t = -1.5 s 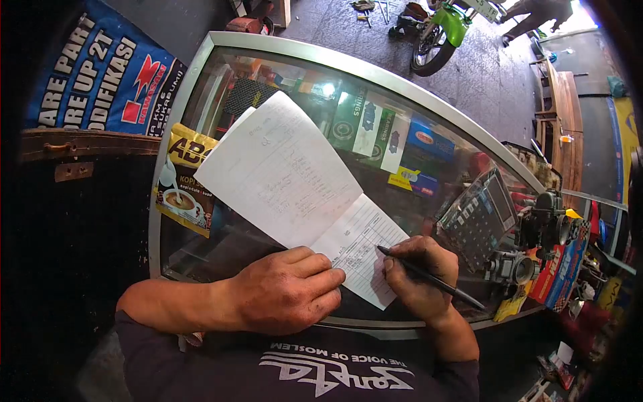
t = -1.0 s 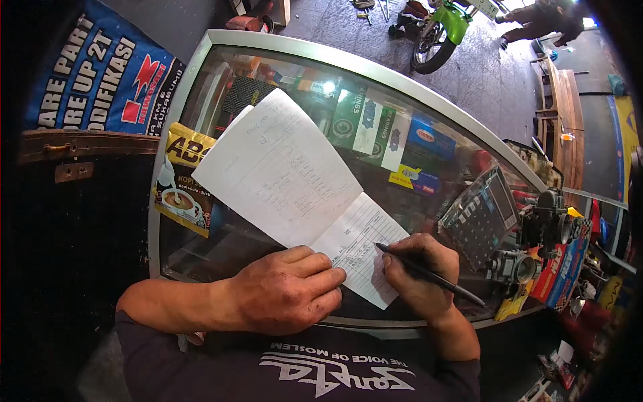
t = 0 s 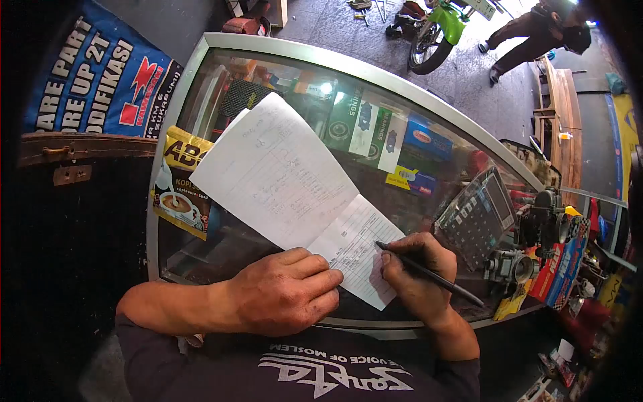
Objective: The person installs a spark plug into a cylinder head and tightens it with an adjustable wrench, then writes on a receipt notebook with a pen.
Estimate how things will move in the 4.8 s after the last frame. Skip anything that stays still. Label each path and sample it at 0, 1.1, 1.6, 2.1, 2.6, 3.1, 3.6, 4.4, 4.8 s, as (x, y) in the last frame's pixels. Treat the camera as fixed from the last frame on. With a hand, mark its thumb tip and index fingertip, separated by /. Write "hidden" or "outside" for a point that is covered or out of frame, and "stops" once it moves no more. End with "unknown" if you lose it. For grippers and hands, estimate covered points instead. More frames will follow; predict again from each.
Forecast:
black pen: (429, 274) (427, 278) (425, 275) (425, 273) (426, 272) (427, 271) (427, 271) (432, 268) (441, 261)
right hand: (382, 257)/(390, 246) (380, 264)/(387, 251) (378, 261)/(385, 247) (377, 259)/(386, 246) (383, 255)/(389, 246) (383, 253)/(390, 245) (384, 251)/(391, 243) (385, 255)/(391, 244) (397, 249)/(400, 243)

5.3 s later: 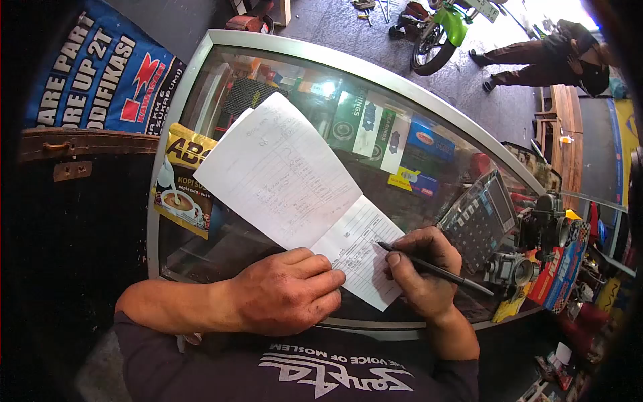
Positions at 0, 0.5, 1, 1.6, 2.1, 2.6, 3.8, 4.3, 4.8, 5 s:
black pen: (435, 268) (426, 276) (425, 274) (425, 273) (425, 272) (428, 272) (442, 287) (451, 290) (445, 294) (455, 306)
left hand: (329, 307)/(330, 293) (325, 305)/(326, 294) (327, 306)/(329, 293) (330, 307)/(331, 292) (331, 306)/(331, 293) (330, 307)/(332, 293) (328, 302)/(321, 297) (333, 302)/(325, 297) (329, 309)/(337, 307) (325, 305)/(334, 307)
right hand: (388, 257)/(396, 245) (380, 264)/(387, 251) (382, 259)/(389, 247) (383, 256)/(389, 247) (382, 256)/(389, 247) (383, 252)/(390, 244) (409, 270)/(412, 259) (413, 276)/(419, 269) (442, 311)/(452, 305) (453, 330)/(462, 325)

